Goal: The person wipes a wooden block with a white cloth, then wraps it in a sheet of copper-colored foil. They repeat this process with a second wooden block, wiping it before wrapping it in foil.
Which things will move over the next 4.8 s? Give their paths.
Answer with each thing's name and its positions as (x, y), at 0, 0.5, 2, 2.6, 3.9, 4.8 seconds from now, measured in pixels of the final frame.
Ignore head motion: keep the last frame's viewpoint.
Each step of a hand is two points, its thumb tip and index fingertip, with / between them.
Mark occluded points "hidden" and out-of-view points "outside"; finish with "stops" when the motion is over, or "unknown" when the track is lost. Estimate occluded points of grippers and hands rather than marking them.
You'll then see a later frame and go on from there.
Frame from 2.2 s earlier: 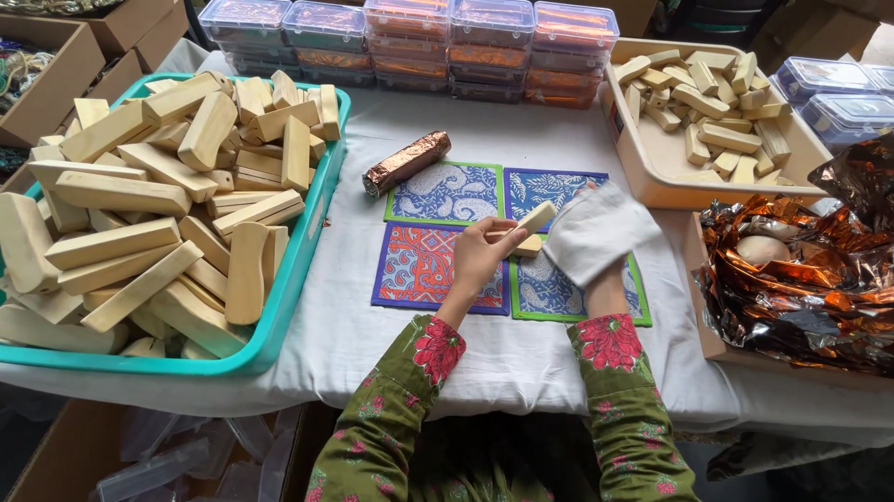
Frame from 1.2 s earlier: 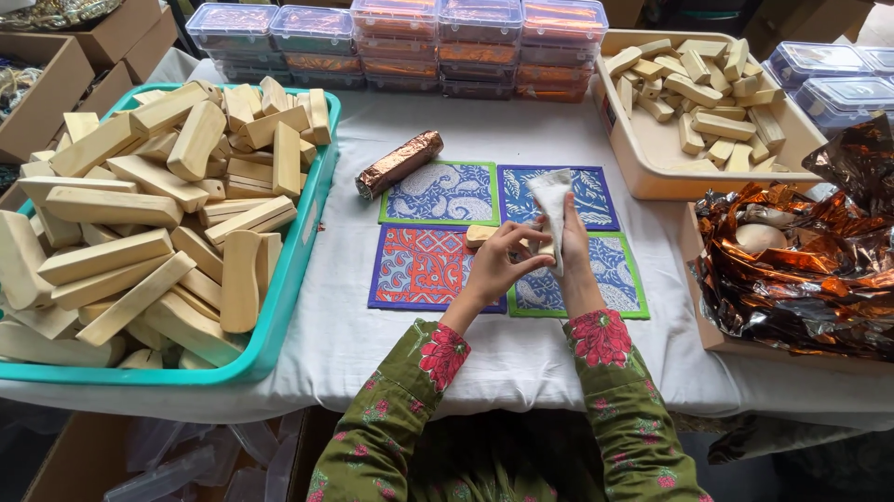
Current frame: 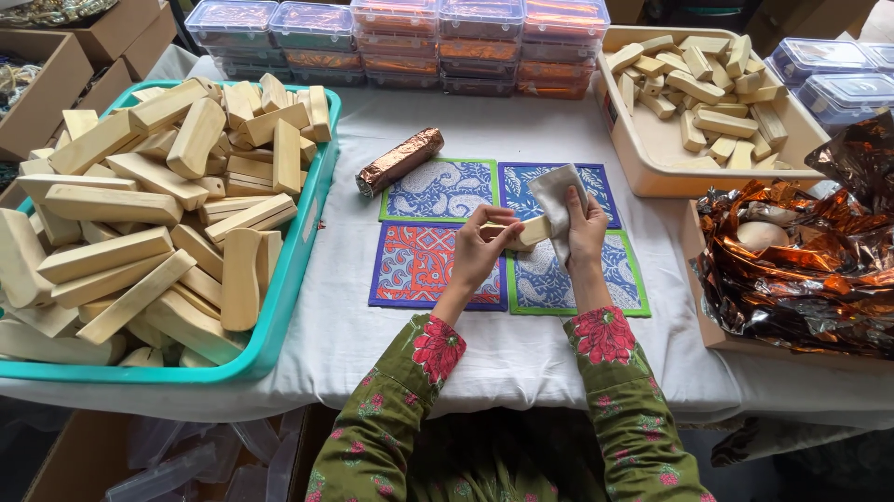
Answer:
white cloth: (557, 198) (562, 210) (527, 203) (550, 203) (541, 201) (567, 183)
pale wooden block: (531, 231) (549, 253) hidden (524, 203) (519, 214) (548, 218)
left hand: (521, 227)/(512, 220) (553, 258)/(549, 236) (534, 246)/(517, 199) (512, 222)/(490, 180) (514, 230)/(496, 184) (542, 256)/(539, 224)
right hand: (573, 188)/(563, 188) (588, 190)/(587, 184) (538, 197)/(518, 194) (563, 192)/(552, 189) (542, 200)/(535, 202) (571, 191)/(550, 183)

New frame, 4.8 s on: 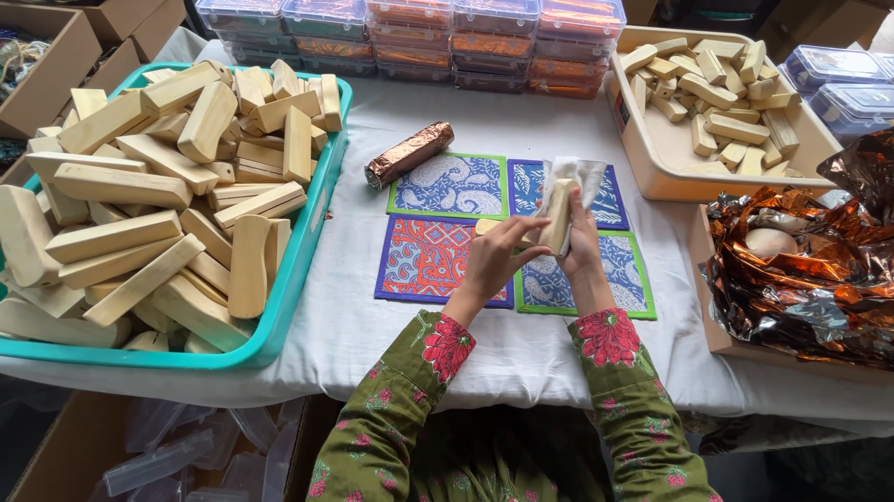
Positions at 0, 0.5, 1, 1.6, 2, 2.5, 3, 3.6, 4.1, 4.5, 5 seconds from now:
white cloth: (577, 181) (526, 197) (588, 185) (541, 177) (514, 203) (579, 175) (512, 194) (561, 181) (568, 175) (522, 195) (545, 184)
pale wooden block: (557, 216) (502, 193) (559, 221) (533, 195) (488, 196) (561, 225) (503, 197) (528, 210) (559, 224) (508, 188) (527, 207)
left hand: (550, 254)/(548, 223) (525, 233)/(481, 169) (525, 230)/(528, 212) (533, 246)/(507, 185) (516, 226)/(469, 167) (549, 257)/(548, 214) (529, 230)/(484, 173) (525, 224)/(500, 214) (552, 258)/(543, 219) (526, 229)/(485, 173) (502, 206)/(497, 180)
right hand: (581, 190)/(559, 181) (524, 207)/(515, 209) (593, 188)/(585, 185) (544, 198)/(538, 181) (523, 213)/(517, 201) (596, 189)/(576, 183) (524, 207)/(511, 193) (586, 190)/(560, 187) (590, 193)/(555, 189) (534, 200)/(510, 197) (563, 191)/(547, 189)

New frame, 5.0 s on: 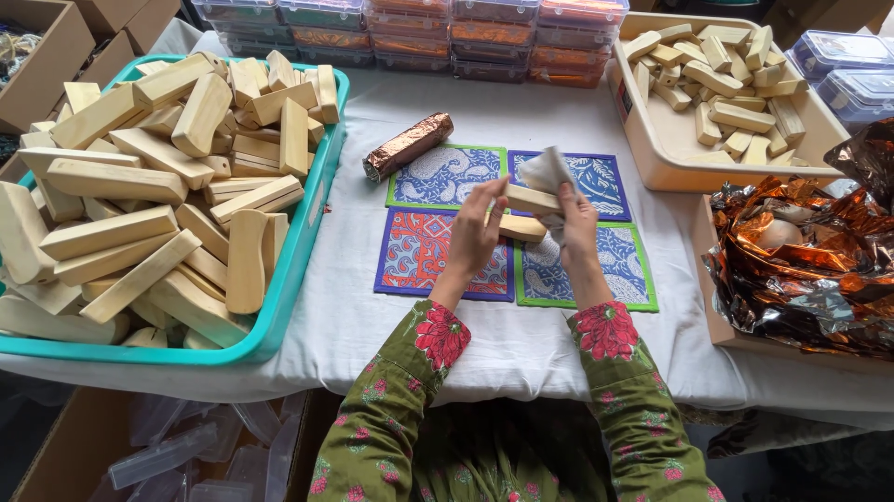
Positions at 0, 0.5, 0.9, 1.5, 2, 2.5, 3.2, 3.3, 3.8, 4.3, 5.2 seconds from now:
white cloth: (549, 176) (557, 164) (552, 168) (575, 178) (582, 187) (580, 186) (532, 199) (545, 196) (580, 183) (516, 195) (585, 180)
pale wooden block: (531, 199) (551, 206) (541, 198) hidden hidden hidden (585, 210) stops
pale wooden block: (520, 227) (520, 228) (521, 228) (521, 228) (496, 187) (565, 219) (500, 192) (515, 194) (567, 227) (503, 214) (561, 230)
left hand: (506, 198)/(501, 172) (549, 252)/(546, 207) (537, 239)/(537, 198) (513, 234)/(511, 211) (502, 194)/(486, 180) (554, 255)/(553, 237) (522, 221)/(478, 160) (526, 217)/(492, 169) (560, 250)/(562, 220) (528, 238)/(492, 166) (551, 256)/(555, 234)
right hand: (567, 183)/(551, 180) (580, 183)/(548, 179) (556, 188)/(543, 181) (581, 197)/(589, 187) (628, 186)/(594, 163) (598, 182)/(578, 176) (539, 197)/(525, 199) (558, 190)/(545, 190) (597, 190)/(580, 183) (527, 203)/(516, 199) (600, 184)/(582, 182)

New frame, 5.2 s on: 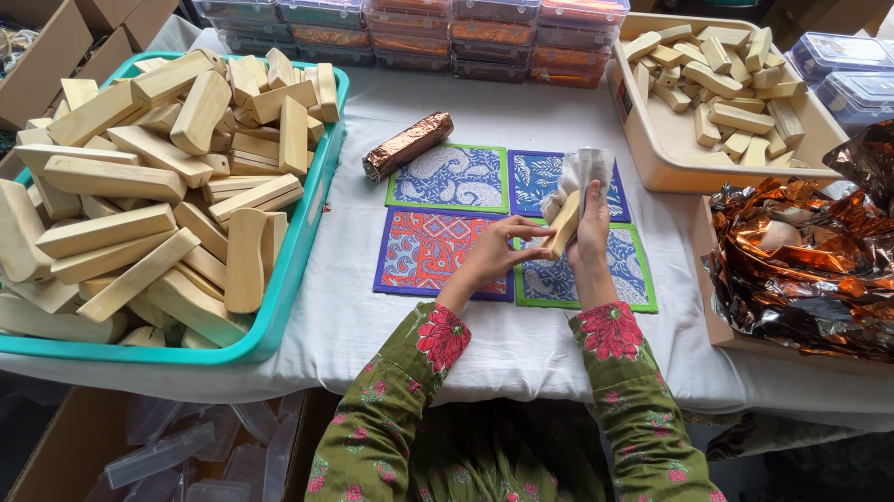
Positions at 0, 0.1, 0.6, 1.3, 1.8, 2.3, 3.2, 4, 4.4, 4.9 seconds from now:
white cloth: (584, 179) (571, 179) (516, 194) (580, 179) (542, 171) (529, 185) (557, 181) (534, 180) (497, 193) (534, 186)
pale wooden block: (562, 226) (556, 221) (560, 220) (564, 219) (528, 195) (508, 185) (537, 208) (537, 211) (533, 214) (528, 217)
left hand: (550, 255)/(553, 232) (551, 258)/(552, 230) (525, 232)/(504, 169) (549, 244)/(544, 227) (529, 237)/(509, 177) (533, 222)/(486, 169) (506, 205)/(499, 192) (546, 248)/(507, 173) (526, 224)/(466, 165) (526, 234)/(495, 173)
right hand: (598, 183)/(580, 181) (590, 184)/(566, 180) (517, 209)/(509, 195) (606, 189)/(582, 183) (554, 189)/(529, 182) (539, 196)/(526, 190) (584, 186)/(563, 188) (562, 188)/(541, 181) (515, 208)/(505, 195) (559, 187)/(546, 191)

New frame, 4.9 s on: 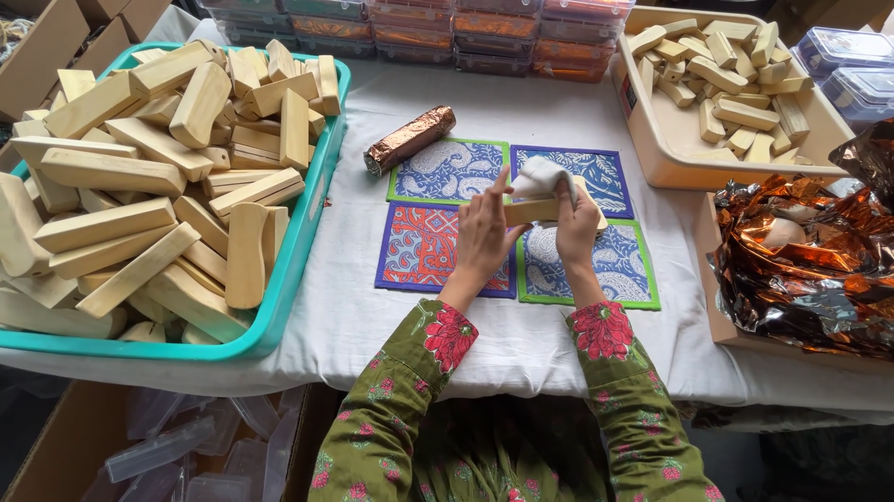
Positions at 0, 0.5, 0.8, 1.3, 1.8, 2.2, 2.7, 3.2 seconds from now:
white cloth: (541, 179) (649, 192) (662, 221) stops
pale wooden block: (591, 206) (591, 206) (591, 206) (555, 181) (526, 188) (543, 184) (522, 198) (519, 197)
pale wooden block: (531, 212) (487, 178) (481, 183) (488, 185) (496, 185) (488, 183) (504, 190) (506, 190)
left hand: (529, 228)/(499, 166) (495, 188)/(467, 167) (486, 188)/(469, 175) (486, 188)/(485, 181) (493, 187)/(501, 182) (478, 181)/(501, 186) (498, 193)/(500, 184) (514, 208)/(502, 174)
right hand: (562, 181)/(549, 185) (625, 200)/(654, 189) (599, 184)/(620, 176) (550, 193)/(572, 168) (533, 200)/(534, 178) (563, 187)/(544, 174) (543, 192)/(526, 184) (531, 202)/(522, 188)

